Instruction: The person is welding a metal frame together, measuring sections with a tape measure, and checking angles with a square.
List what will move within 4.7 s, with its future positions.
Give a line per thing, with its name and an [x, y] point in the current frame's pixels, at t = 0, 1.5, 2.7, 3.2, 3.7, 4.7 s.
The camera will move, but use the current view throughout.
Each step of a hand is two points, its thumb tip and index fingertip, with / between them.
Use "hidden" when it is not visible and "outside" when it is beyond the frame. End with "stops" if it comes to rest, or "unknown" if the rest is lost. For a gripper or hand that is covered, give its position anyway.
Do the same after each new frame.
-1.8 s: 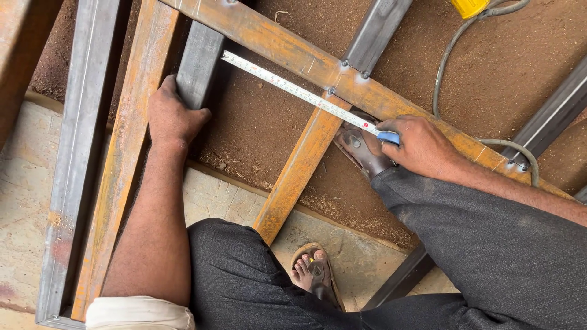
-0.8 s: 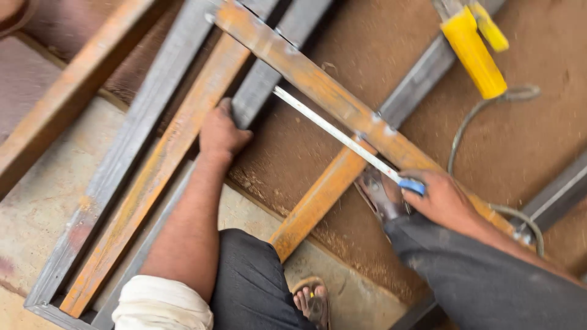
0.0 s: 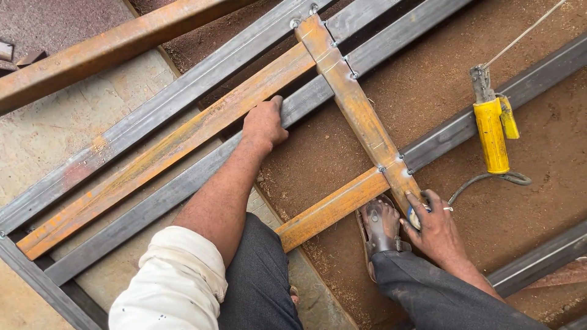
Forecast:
yellow welding electrode holder with rod: [492, 131] [493, 176] [477, 205] [474, 205] [475, 206] [478, 203]
left hand: [281, 135]/[277, 109] [286, 128]/[276, 100] [284, 127]/[277, 101] [288, 127]/[278, 100] [289, 128]/[278, 99] [287, 125]/[282, 90]
right hand: [404, 226]/[411, 196] [486, 200]/[501, 166] [444, 236]/[480, 182] [442, 237]/[477, 184] [443, 238]/[479, 183] [442, 233]/[481, 181]

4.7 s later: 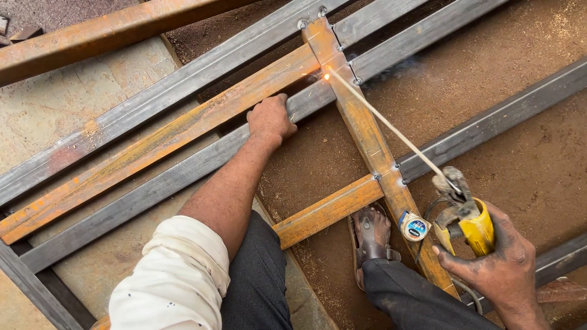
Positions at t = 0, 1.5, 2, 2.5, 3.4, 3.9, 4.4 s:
yellow welding electrode holder with rod: [474, 224] [469, 223] [470, 223] [468, 223] [468, 223] [479, 226] [506, 233]
left hand: [291, 131]/[289, 95] [293, 132]/[288, 109] [293, 133]/[286, 106] [293, 134]/[287, 105] [292, 132]/[287, 107] [295, 134]/[287, 103] [298, 132]/[288, 110]
right hand: [437, 250]/[479, 202] [436, 252]/[470, 201] [436, 252]/[472, 203] [434, 251]/[469, 202] [434, 252]/[469, 203] [439, 249]/[482, 202] [460, 246]/[511, 218]

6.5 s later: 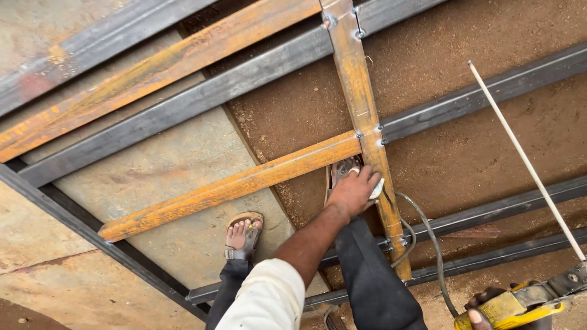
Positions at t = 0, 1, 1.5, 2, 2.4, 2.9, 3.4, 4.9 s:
blue and white tape measure: [375, 188] outside outside outside outside [130, 323] [189, 329] [182, 311]
yellow welding electrode holder with rod: [509, 307] hidden hidden outside [240, 308] [224, 319] stops
gray square steel tube: [179, 107] [179, 107] [179, 107] [179, 107] [179, 107] [179, 107] [179, 107] [186, 156]
left hand: [365, 205]/[377, 175] outside outside outside outside [133, 317]/[141, 298] [131, 266]/[127, 257] [139, 234]/[134, 213]

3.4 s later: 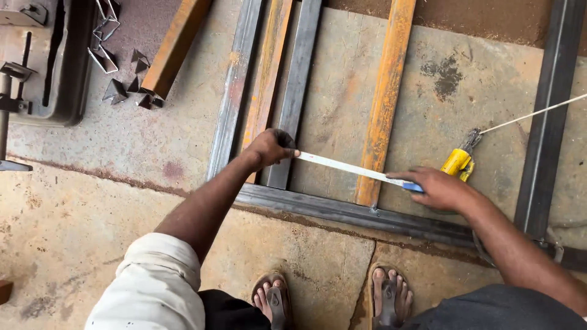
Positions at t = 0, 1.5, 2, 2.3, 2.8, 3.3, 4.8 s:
blue and white tape measure: [415, 187] [397, 194] [398, 193] [396, 192] [395, 190] [395, 189] [356, 199]
yellow welding electrode holder with rod: [458, 162] [458, 162] [458, 162] [458, 162] [458, 162] [458, 162] [439, 165]
gray square steel tube: [300, 64] [294, 115] [296, 118] [295, 118] [296, 117] [296, 120] [267, 110]
left hand: [299, 154]/[292, 152] [297, 162]/[279, 144] [298, 162]/[280, 145] [299, 161]/[279, 142] [300, 159]/[280, 141] [300, 159]/[279, 142] [288, 162]/[270, 149]
right hand: [409, 195]/[389, 172] [396, 205]/[390, 191] [397, 204]/[391, 191] [396, 203]/[390, 191] [398, 200]/[392, 189] [397, 200]/[391, 188] [419, 177]/[449, 160]

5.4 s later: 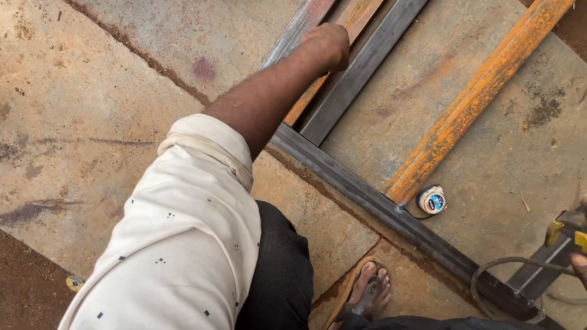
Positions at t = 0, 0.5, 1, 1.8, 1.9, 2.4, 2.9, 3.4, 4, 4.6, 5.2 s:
blue and white tape measure: [432, 200] [432, 200] [432, 200] [432, 200] [432, 200] [432, 200] [432, 200] [432, 200] [432, 200] [432, 200] [460, 190]
yellow welding electrode holder with rod: [492, 215] [508, 242] [488, 234] [476, 235] [475, 233] [474, 229] [473, 227] [484, 228] [566, 217] [550, 202] [552, 212]
left hand: [330, 59]/[331, 55] [215, 89]/[211, 83] [218, 116]/[213, 109] [222, 119]/[217, 111] [223, 118]/[217, 111] [222, 119]/[216, 112] [222, 118]/[216, 111] [211, 114]/[203, 105] [208, 109]/[201, 100] [297, 89]/[290, 81] [319, 103]/[299, 98]

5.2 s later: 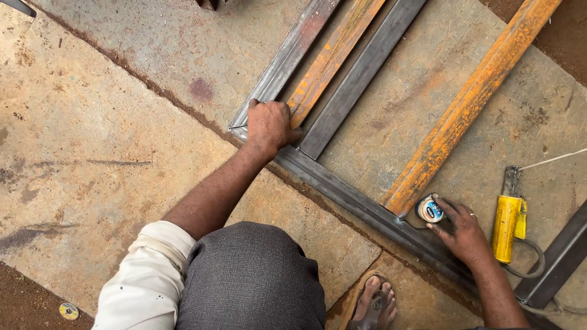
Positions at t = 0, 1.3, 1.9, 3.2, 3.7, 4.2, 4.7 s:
blue and white tape measure: [431, 210] [375, 190] [360, 196] hidden hidden outside outside
yellow welding electrode holder with rod: [507, 225] [507, 225] [507, 225] hidden hidden outside outside
left hand: [298, 133]/[278, 128] [366, 181]/[358, 177] [360, 165]/[360, 171] unknown
right hand: [430, 227]/[437, 197] [363, 200]/[369, 172] [356, 210]/[373, 184] unknown

